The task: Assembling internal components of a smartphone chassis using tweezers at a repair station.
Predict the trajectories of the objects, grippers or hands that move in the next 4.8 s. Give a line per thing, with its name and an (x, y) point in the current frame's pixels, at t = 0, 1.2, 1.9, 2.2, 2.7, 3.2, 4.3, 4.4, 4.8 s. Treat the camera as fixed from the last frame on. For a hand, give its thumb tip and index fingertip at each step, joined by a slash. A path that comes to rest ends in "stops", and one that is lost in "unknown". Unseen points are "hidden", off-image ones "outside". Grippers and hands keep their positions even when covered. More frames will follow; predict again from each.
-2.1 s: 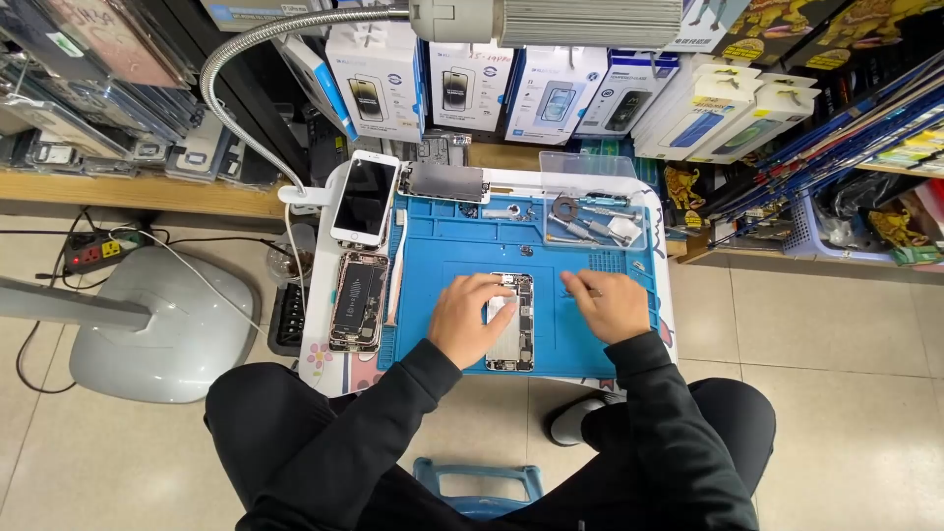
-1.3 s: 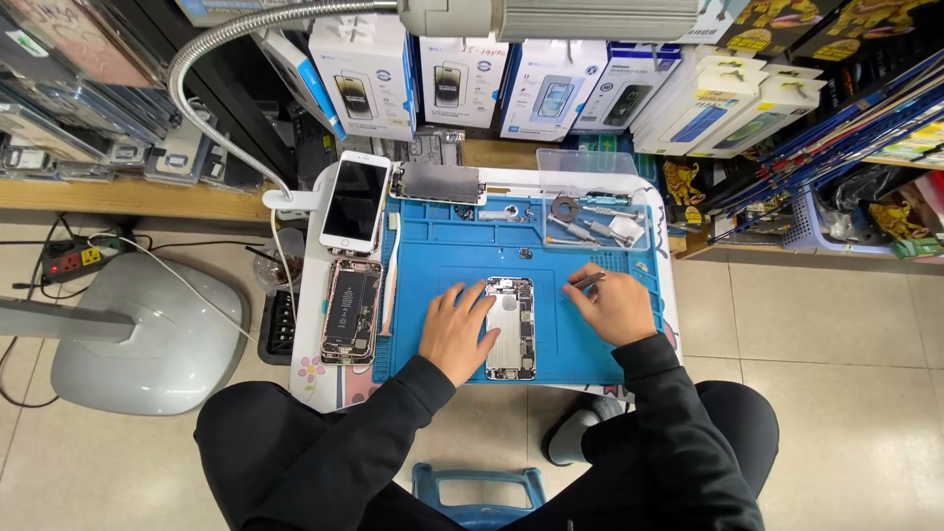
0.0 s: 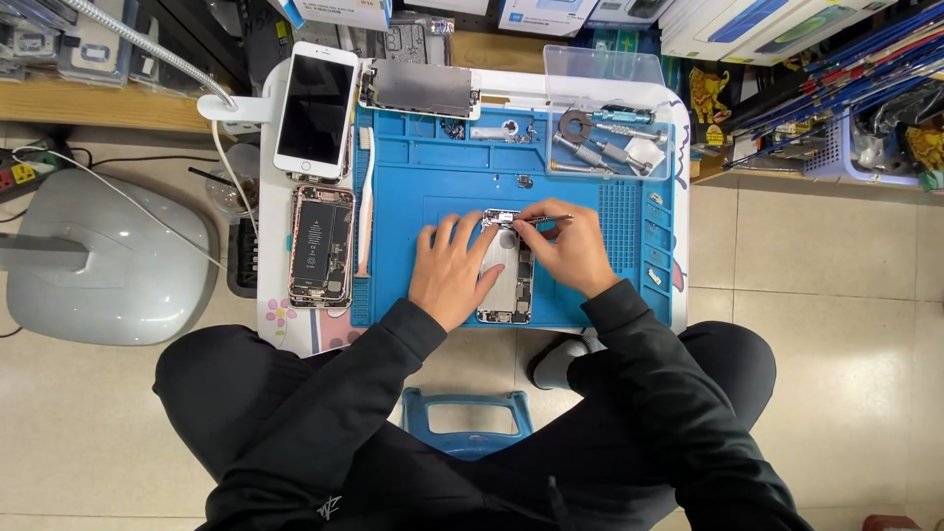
metal tweezers: (543, 220) (542, 219) (542, 218) (543, 218) (543, 216) (556, 214) (565, 208) (570, 205) (574, 204)
left hand: (500, 265)/(494, 230) (500, 266)/(496, 231) (500, 267)/(495, 230) (500, 266)/(495, 229) (501, 266)/(495, 230) (485, 236)/(489, 219) (487, 226)/(489, 227) stops
right hand: (523, 221)/(518, 218) (523, 220)/(519, 218) (523, 221)/(518, 219) (525, 221)/(519, 219) (523, 220)/(518, 218) (523, 221)/(519, 220) (528, 215)/(526, 213) (537, 209)/(534, 209) (536, 210)/(537, 203)

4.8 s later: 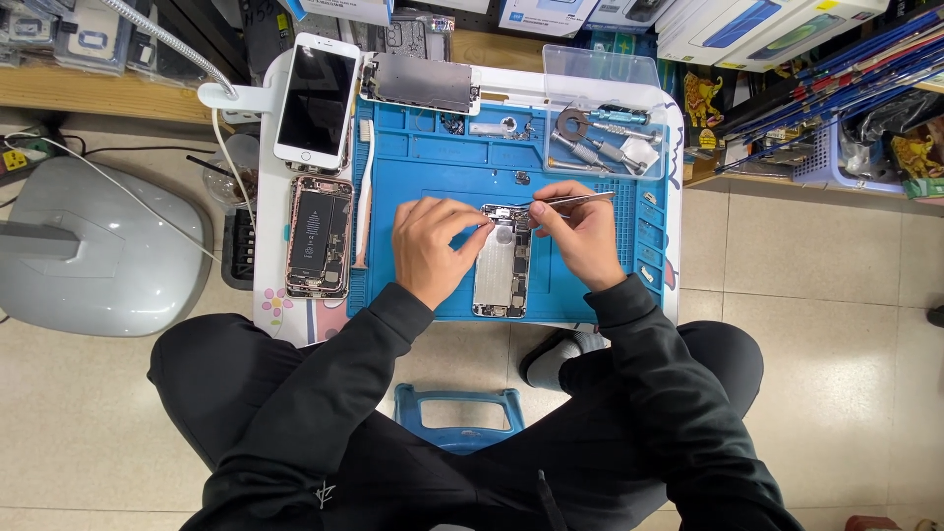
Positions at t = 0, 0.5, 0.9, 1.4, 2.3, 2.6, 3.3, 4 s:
metal tweezers: (569, 201) (577, 194) (586, 186) (585, 189) (569, 189) (561, 192) (545, 208) (559, 208)
right hand: (533, 206)/(533, 199) (544, 195)/(542, 188) (557, 186)/(556, 184) (557, 185)/(556, 181) (544, 196)/(536, 195) (529, 205)/(523, 203) (533, 211)/(527, 210) (539, 207)/(529, 212)

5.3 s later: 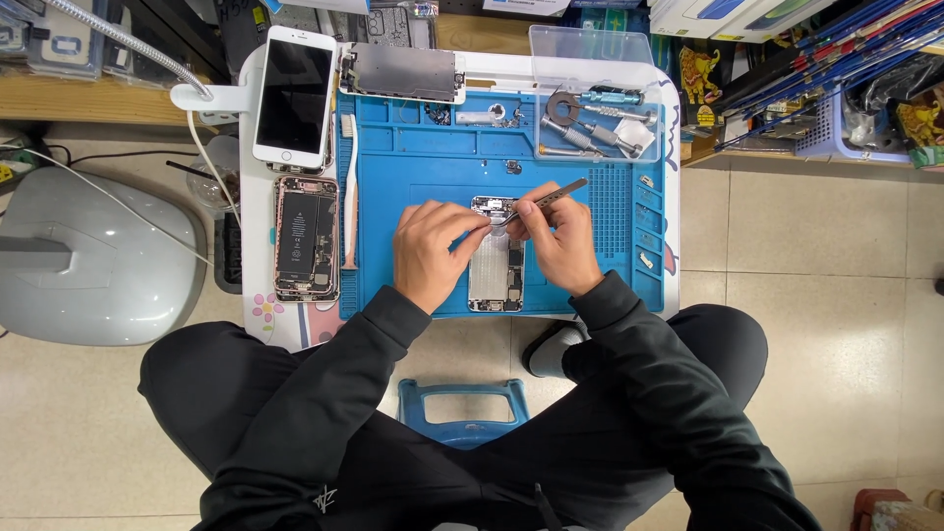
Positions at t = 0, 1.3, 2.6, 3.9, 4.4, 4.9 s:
metal tweezers: (541, 202) (537, 202) (498, 193) stops
left hand: (484, 223)/(490, 223) (481, 222)/(486, 225) (497, 262)/(484, 225) stops
right hand: (524, 202)/(514, 211) (519, 201)/(510, 213) (486, 185)/(479, 186) stops

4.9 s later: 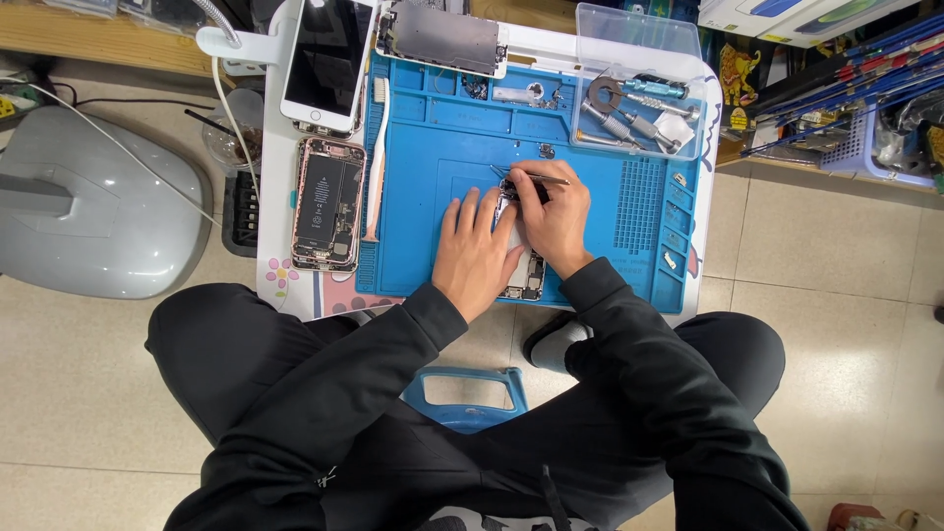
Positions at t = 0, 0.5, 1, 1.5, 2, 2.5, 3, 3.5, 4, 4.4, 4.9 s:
metal tweezers: (531, 177) (602, 201) (603, 221) (599, 224) (599, 224) (599, 224) hidden hidden hidden hidden hidden
silver precision screwdriver: (643, 127) (643, 127) (643, 127) (643, 127) (662, 122) (613, 173) (551, 169) (541, 174) stops
left hand: (521, 249)/(514, 210) (521, 246)/(513, 204) (534, 252)/(514, 201) (535, 251)/(519, 196) (535, 251)/(519, 189) (535, 255)/(522, 197) stops
right hand: (517, 170)/(511, 168) (588, 188)/(582, 186) (607, 229)/(599, 215) (645, 147)/(636, 141) (652, 125)/(664, 119) (599, 174)/(596, 167) (535, 174)/(536, 166) (526, 183)/(527, 172) (526, 184)/(526, 172) (527, 184)/(525, 172) (524, 181)/(521, 160)

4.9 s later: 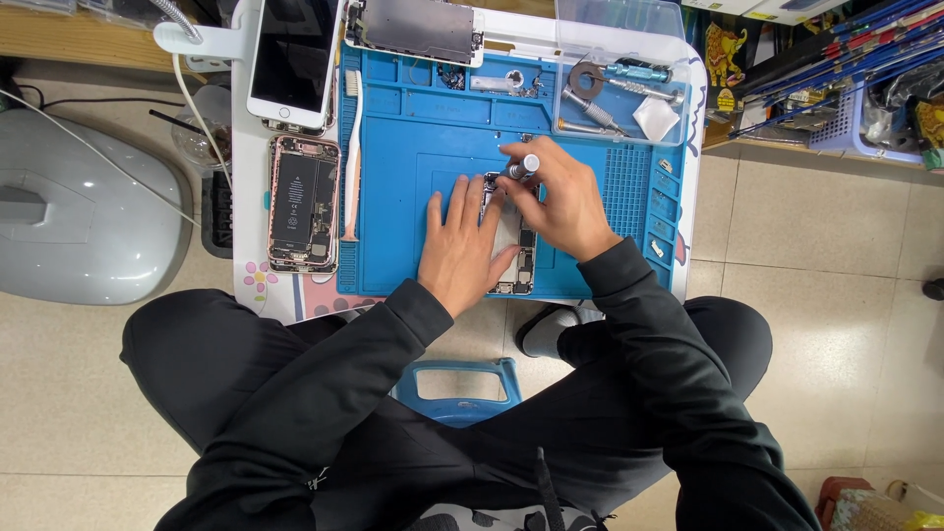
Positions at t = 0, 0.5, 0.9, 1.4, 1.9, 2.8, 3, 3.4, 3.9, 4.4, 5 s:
silver precision screwdriver: (518, 170) (501, 161) (500, 166) (513, 165) (506, 167) stops

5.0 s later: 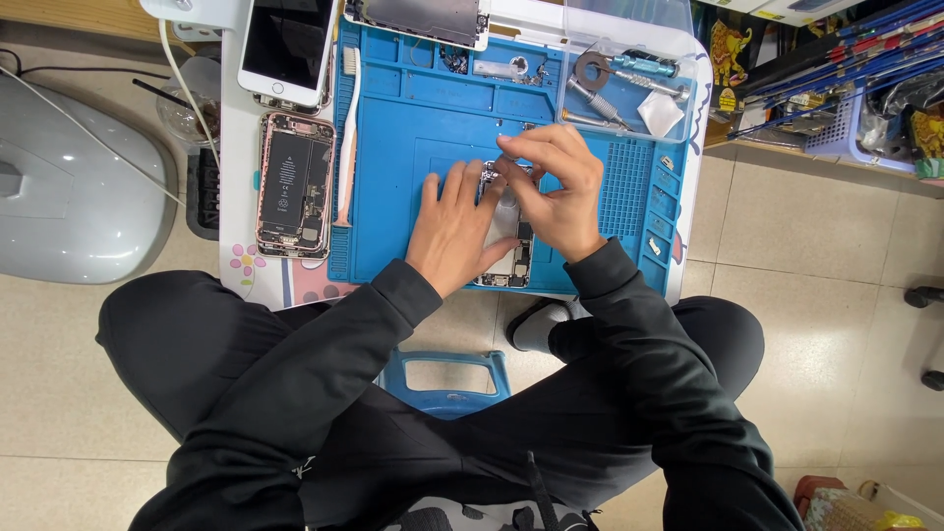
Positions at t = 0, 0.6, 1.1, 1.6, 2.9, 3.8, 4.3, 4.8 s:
silver precision screwdriver: (503, 158) (504, 152) (506, 156) (506, 154) (505, 151) (703, 120) (649, 101) (638, 101)
right hand: (500, 157)/(495, 140) (507, 154)/(498, 128) (504, 155)/(500, 137) (510, 154)/(500, 135) (508, 167)/(503, 124) (666, 89)/(682, 94) (634, 101)/(638, 85) (612, 139)/(610, 134)

